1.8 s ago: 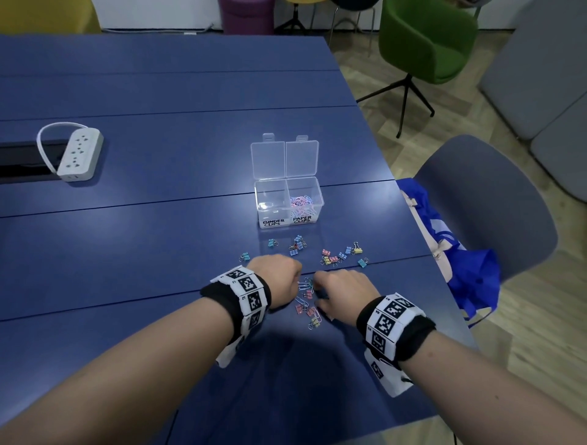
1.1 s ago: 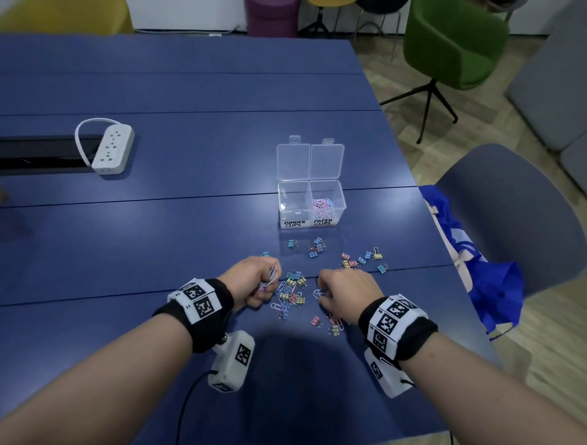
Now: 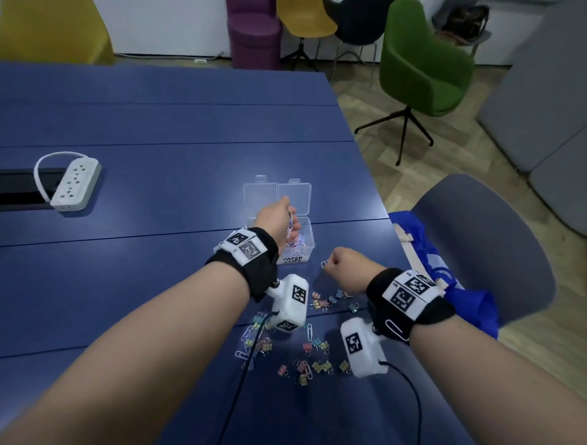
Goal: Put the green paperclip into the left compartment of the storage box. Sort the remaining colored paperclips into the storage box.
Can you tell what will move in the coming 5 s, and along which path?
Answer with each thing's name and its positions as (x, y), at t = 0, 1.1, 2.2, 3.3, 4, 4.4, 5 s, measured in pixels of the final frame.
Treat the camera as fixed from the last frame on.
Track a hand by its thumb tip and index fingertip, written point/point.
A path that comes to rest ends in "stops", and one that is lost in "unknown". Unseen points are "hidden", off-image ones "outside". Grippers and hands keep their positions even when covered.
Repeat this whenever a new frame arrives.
left hand: (286, 200)/(295, 213) (226, 339)/(243, 331) (240, 337)/(258, 330) (253, 352)/(259, 334) (245, 345)/(249, 333) (230, 336)/(236, 338) (233, 342)/(243, 328)
right hand: (325, 264)/(332, 271) (322, 303)/(314, 302) (334, 337)/(319, 333) (312, 369)/(314, 364) (312, 343)/(307, 340) (306, 332)/(304, 343) (287, 342)/(283, 338)

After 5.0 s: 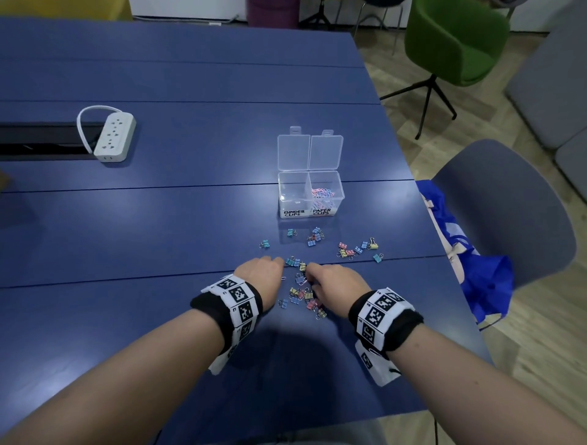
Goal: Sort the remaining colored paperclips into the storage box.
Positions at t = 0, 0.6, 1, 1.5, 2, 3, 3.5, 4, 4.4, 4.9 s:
bunch of colored paperclips: (278, 275) (277, 270) (278, 278) (276, 279) (275, 281) hidden hidden (287, 235) hidden hidden
bunch of colored paperclips: hidden hidden (335, 267) hidden hidden hidden hidden hidden (338, 181) hidden
left hand: (268, 281)/(276, 270) (276, 271)/(279, 275) (290, 265)/(280, 271) (287, 294)/(289, 285) (271, 273)/(268, 279) (276, 260)/(279, 266) (292, 302)/(280, 296) (292, 228)/(293, 231) (324, 146)/(332, 166) (269, 236)/(261, 227)
right hand: (317, 282)/(313, 280) (313, 276)/(311, 275) (340, 272)/(342, 275) (328, 282)/(326, 279) (327, 285)/(326, 285) (317, 284)/(319, 283) (345, 264)/(349, 273) (381, 243)/(379, 248) (337, 175)/(335, 169) (394, 233)/(381, 232)

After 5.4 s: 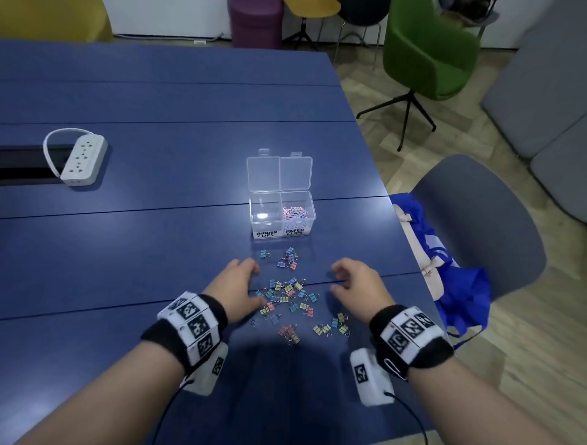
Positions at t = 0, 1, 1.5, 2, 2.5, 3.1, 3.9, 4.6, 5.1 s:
bunch of colored binder clips: (288, 298) (287, 295) (289, 298) (290, 289) (289, 287) (312, 242) (266, 215) stops
left hand: (268, 301)/(260, 270) (260, 275)/(268, 249) (288, 335)/(283, 277) (287, 299)/(290, 279) (282, 290)/(286, 285) (268, 215)/(269, 211) (270, 298)/(272, 256) (295, 334)/(286, 283) (284, 296)/(288, 283)
right hand: (332, 287)/(330, 272) (309, 268)/(289, 247) (303, 316)/(296, 274) (288, 305)/(295, 281) (298, 292)/(294, 287) (311, 252)/(306, 248) (302, 234)/(292, 234) (299, 329)/(296, 282) (293, 289)/(286, 286)

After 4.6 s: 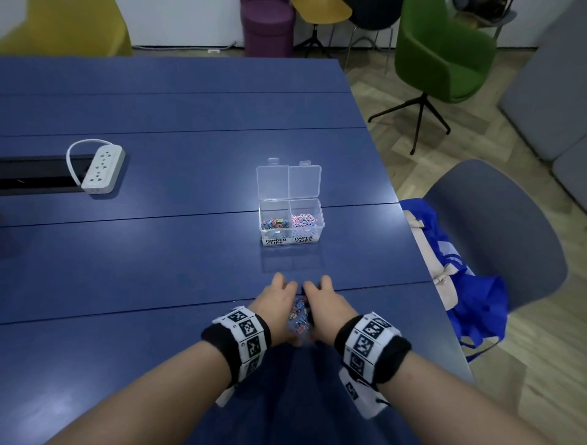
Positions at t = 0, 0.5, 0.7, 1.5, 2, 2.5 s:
small bunch of colored binder clips: (299, 315) (298, 303) (297, 298) (329, 294) (325, 294) (296, 213)
left hand: (303, 342)/(295, 290) (292, 304)/(297, 290) (289, 300)/(294, 297) (288, 310)/(297, 298) (287, 297)/(288, 298) (275, 200)/(279, 205)
right hand: (307, 337)/(305, 290) (301, 297)/(295, 294) (300, 299)/(299, 300) (327, 298)/(325, 296) (325, 299)/(322, 297) (298, 223)/(295, 219)

